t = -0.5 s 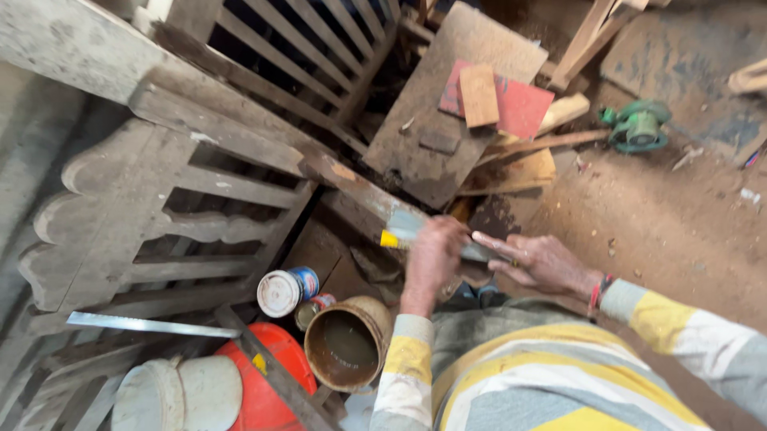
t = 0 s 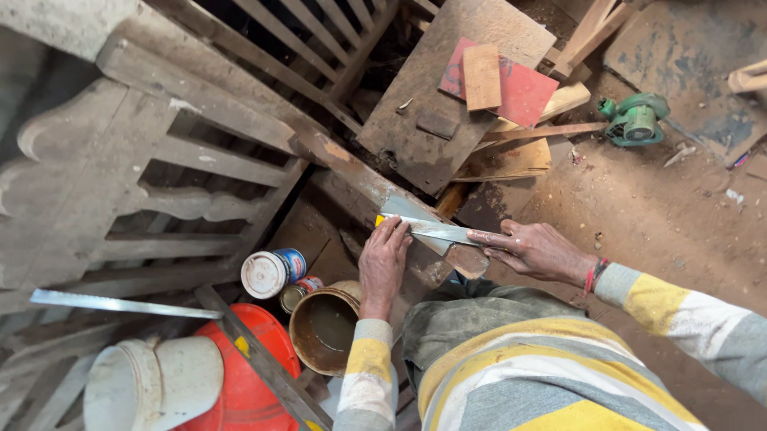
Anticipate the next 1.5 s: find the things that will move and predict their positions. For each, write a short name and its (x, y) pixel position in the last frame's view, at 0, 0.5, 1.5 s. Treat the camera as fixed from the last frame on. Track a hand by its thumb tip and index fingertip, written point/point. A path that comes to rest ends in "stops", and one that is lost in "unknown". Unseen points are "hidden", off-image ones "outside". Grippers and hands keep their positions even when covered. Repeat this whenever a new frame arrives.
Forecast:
flat metal blade with yellow tip: (441, 231) (441, 232) (434, 203)
left hand: (408, 238)/(403, 222) (412, 232)/(406, 221) (411, 202)/(403, 192)
right hand: (491, 255)/(469, 232) (492, 254)/(472, 234) (498, 235)/(487, 194)

